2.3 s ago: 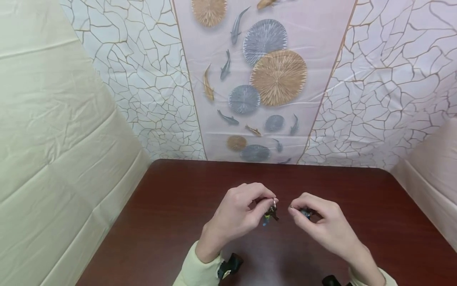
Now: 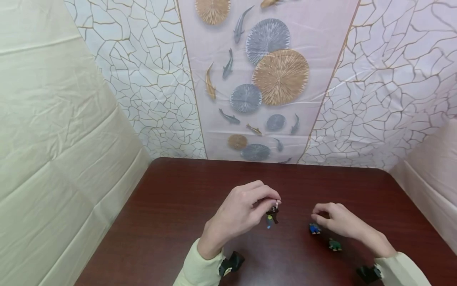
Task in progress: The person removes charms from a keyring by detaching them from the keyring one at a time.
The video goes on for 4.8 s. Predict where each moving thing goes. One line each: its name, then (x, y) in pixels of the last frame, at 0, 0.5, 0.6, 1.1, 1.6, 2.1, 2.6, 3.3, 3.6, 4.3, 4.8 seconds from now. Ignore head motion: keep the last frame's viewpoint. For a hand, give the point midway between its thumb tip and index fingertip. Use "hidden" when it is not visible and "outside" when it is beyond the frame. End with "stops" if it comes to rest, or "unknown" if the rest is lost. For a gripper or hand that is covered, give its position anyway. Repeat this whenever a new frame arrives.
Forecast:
metal keyring with key: (276, 210) (277, 211) (277, 211) (277, 211) (276, 209) (275, 208) (277, 214) (282, 213) (283, 216) (285, 221) (283, 217)
yellow, black and blue charm: (269, 220) (270, 220) (272, 221) (272, 222) (271, 223) (272, 223) (282, 220) (290, 223) (292, 224) (293, 228) (294, 230)
left hand: (283, 200) (284, 202) (285, 203) (283, 202) (282, 201) (281, 201) (282, 207) (287, 209) (289, 211) (291, 214) (287, 210)
right hand: (315, 216) (306, 214) (304, 213) (288, 213) (280, 217) (278, 217) (286, 212) (291, 211) (293, 211) (292, 218) (294, 220)

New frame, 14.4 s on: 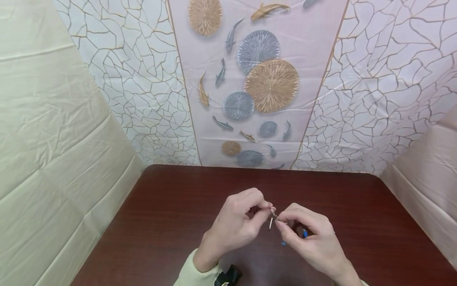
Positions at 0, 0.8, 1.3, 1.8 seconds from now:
metal keyring with key: (272, 216) (258, 204) (241, 210) (231, 218)
yellow, black and blue charm: (284, 240) (297, 237) (304, 215) (300, 246)
left hand: (271, 211) (262, 199) (246, 206) (237, 214)
right hand: (281, 225) (292, 221) (298, 215) (293, 236)

